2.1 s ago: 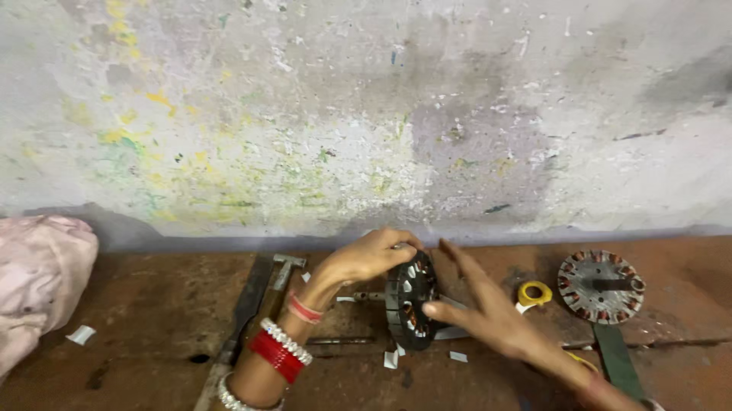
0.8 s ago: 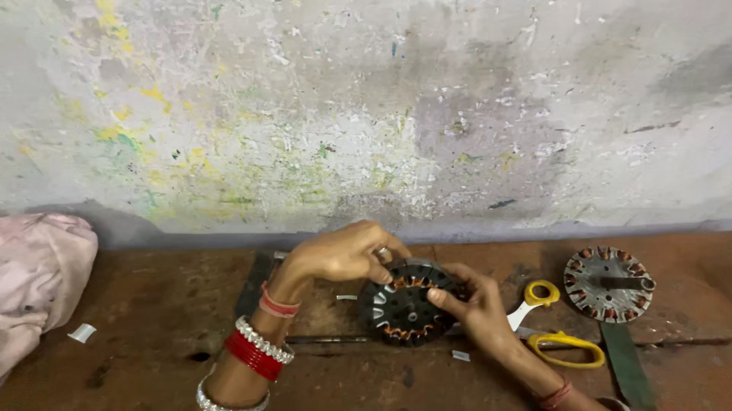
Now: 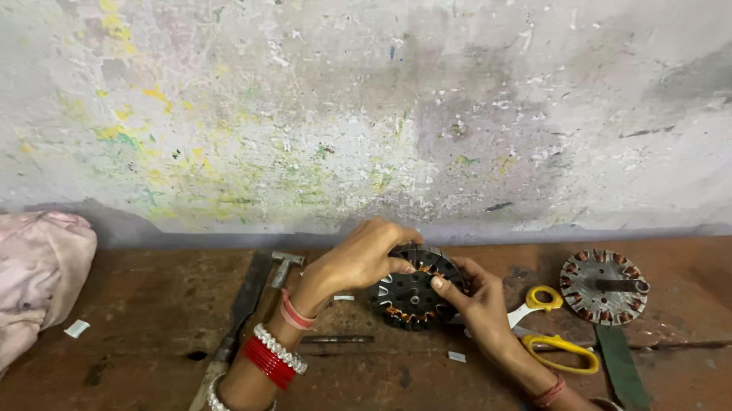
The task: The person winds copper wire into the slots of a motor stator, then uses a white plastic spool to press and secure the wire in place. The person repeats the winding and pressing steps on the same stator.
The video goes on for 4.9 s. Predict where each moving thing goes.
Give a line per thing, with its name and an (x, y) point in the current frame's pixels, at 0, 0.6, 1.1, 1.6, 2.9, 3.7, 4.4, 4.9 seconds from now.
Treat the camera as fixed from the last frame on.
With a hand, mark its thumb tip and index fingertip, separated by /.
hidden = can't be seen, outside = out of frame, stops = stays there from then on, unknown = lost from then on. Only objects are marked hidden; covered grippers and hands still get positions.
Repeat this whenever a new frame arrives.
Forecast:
left hand: (412, 273)/(420, 243) (409, 277)/(425, 245) (423, 275)/(428, 244) (420, 286)/(430, 246) (410, 288)/(417, 247) (389, 271)/(407, 269) (399, 262)/(402, 257) (382, 274)/(415, 267)
right hand: (436, 282)/(436, 267) (448, 277)/(463, 237) (439, 274)/(438, 252) (448, 264)/(451, 255) (425, 272)/(430, 264) (434, 281)/(437, 254) (437, 283)/(439, 257) (435, 279)/(435, 253)

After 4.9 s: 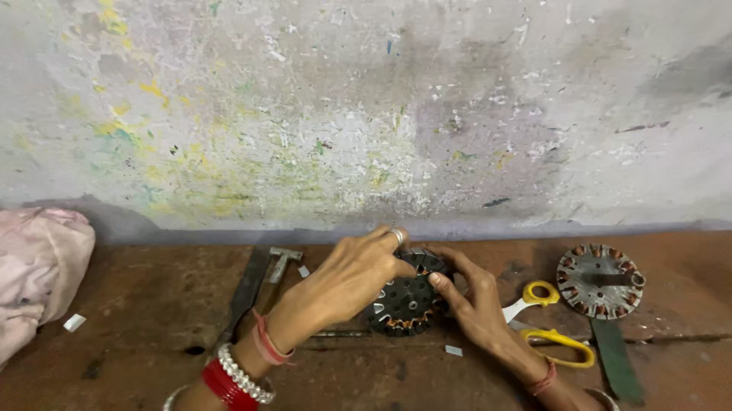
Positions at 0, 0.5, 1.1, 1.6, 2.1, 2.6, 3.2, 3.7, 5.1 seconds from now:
left hand: (380, 271)/(412, 263) (385, 289)/(391, 271) (382, 285)/(389, 264) (391, 271)/(387, 267) (396, 291)/(389, 262) (400, 267)/(396, 262) (392, 238)/(386, 235) (370, 259)/(357, 270) (409, 232)/(413, 235)

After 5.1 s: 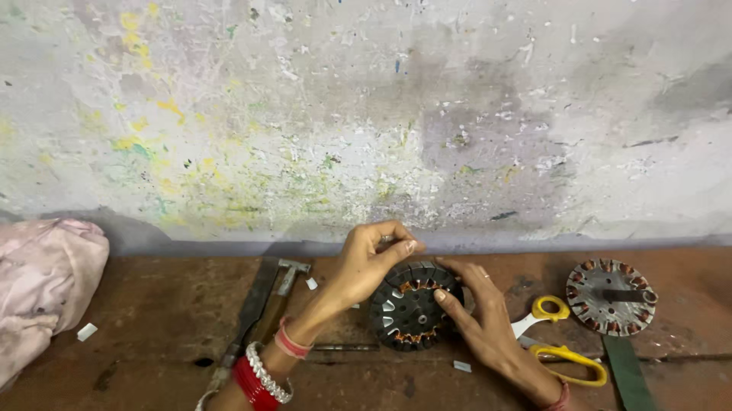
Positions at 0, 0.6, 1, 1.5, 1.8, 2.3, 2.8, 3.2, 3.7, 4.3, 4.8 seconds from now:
white plastic spool with purple label: hidden hidden hidden hidden hidden hidden (655, 158) (424, 259) (420, 256) (440, 239) (428, 239)
left hand: (413, 245)/(417, 249) (409, 261)/(411, 253) (363, 243)/(369, 250) (374, 249)/(365, 249) (393, 246)/(396, 249) (402, 251)/(403, 252) (404, 239)/(407, 243) (404, 238)/(402, 235) (384, 245)/(392, 235) (407, 242)/(411, 252) (410, 283)/(412, 204)
right hand: (438, 294)/(440, 260) (439, 295)/(441, 262) (440, 295)/(442, 262) (439, 296)/(440, 262) (486, 268)/(486, 243) (634, 229)/(652, 217) (626, 209)/(654, 186) (443, 252)/(439, 217) (452, 241)/(444, 218) (476, 233)/(471, 215) (458, 228)/(452, 218)

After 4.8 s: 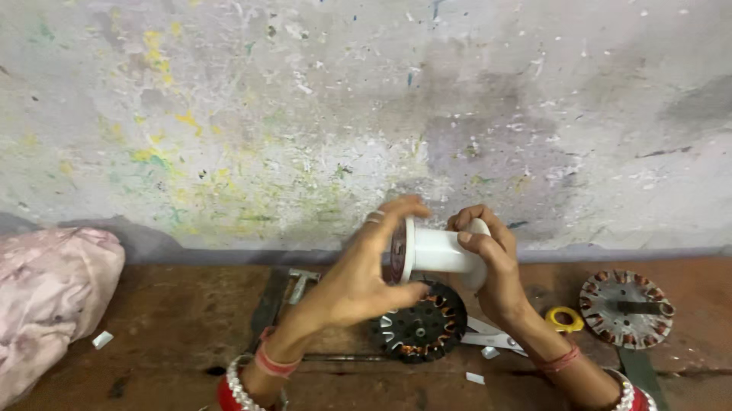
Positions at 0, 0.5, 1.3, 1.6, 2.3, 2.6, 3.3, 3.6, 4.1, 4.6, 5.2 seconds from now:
white plastic spool with purple label: (437, 251) (433, 256) (433, 256) (433, 259) (416, 254) (407, 250) (433, 234) (430, 237) (420, 253) (416, 259) (411, 265)
left hand: (419, 295)/(421, 216) (418, 259)/(406, 212) (415, 248)/(414, 228) (411, 253)/(422, 237) (405, 245)/(401, 226) (381, 209)/(385, 220) (374, 245)/(394, 243) (375, 245)/(376, 201) (410, 266)/(403, 229) (421, 261)/(394, 221) (398, 260)/(402, 248)
right hand: (467, 240)/(461, 230) (458, 248)/(456, 235) (448, 245)/(445, 233) (448, 243)/(443, 233) (434, 241)/(431, 228) (432, 232)/(423, 216) (461, 213)/(456, 212) (456, 217)/(453, 212) (439, 229)/(437, 228) (435, 237)/(434, 233) (430, 235)/(426, 229)

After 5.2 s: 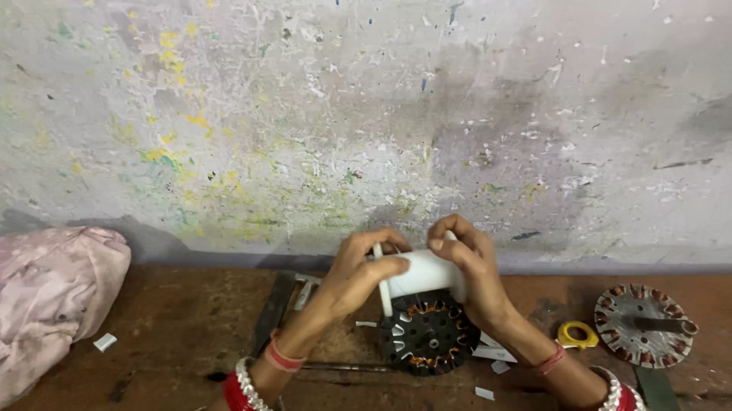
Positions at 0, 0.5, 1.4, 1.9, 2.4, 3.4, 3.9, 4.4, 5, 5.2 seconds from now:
white plastic spool with purple label: (419, 273) (399, 253) (395, 248) (348, 201) (389, 278) (398, 241) (377, 242) (372, 274) (372, 245) (366, 242)
left hand: (405, 268)/(409, 255) (370, 215)/(379, 223) (363, 233)/(380, 214) (315, 200)/(331, 188) (358, 256)/(377, 212) (366, 227)/(376, 218) (371, 262)/(358, 225) (370, 289)/(356, 249) (376, 266)/(355, 223) (372, 260)/(348, 217)
right hand: (439, 242)/(435, 237) (415, 282)/(422, 207) (402, 291)/(425, 209) (412, 255)/(391, 238) (421, 246)/(407, 254) (405, 261)/(400, 260) (401, 289)/(398, 286) (409, 299)/(402, 287) (403, 281)/(398, 267) (395, 281)/(389, 271)

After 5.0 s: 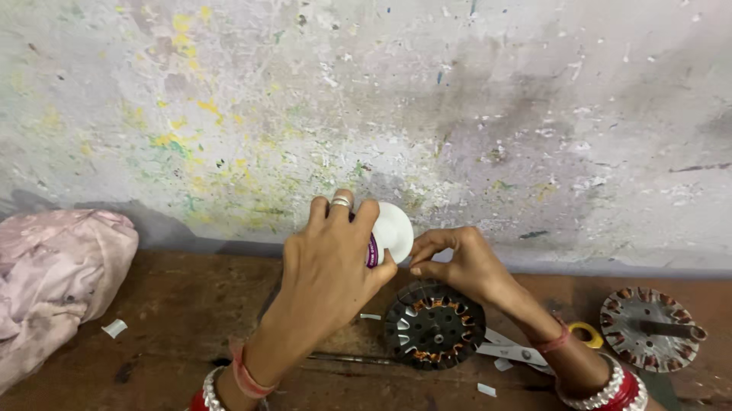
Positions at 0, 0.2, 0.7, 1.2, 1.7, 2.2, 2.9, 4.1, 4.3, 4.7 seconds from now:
white plastic spool with purple label: (387, 236) (381, 233) (367, 223) (363, 223) (358, 220) (338, 208) (354, 220) (407, 224) (407, 230) (410, 240)
left hand: (390, 257)/(370, 213) (386, 252)/(363, 207) (363, 241)/(344, 201) (358, 241)/(337, 193) (354, 237)/(333, 195) (337, 224)/(311, 184) (349, 235)/(328, 191) (386, 224)/(373, 216) (400, 247)/(376, 221) (419, 281)/(400, 242)
right hand: (414, 274)/(410, 259) (406, 273)/(400, 263) (401, 270)/(399, 265) (391, 274)/(387, 267) (398, 273)/(394, 266) (392, 292)/(393, 284) (388, 299)/(389, 294) (402, 285)/(393, 281) (420, 300)/(411, 282) (430, 284)/(423, 269)

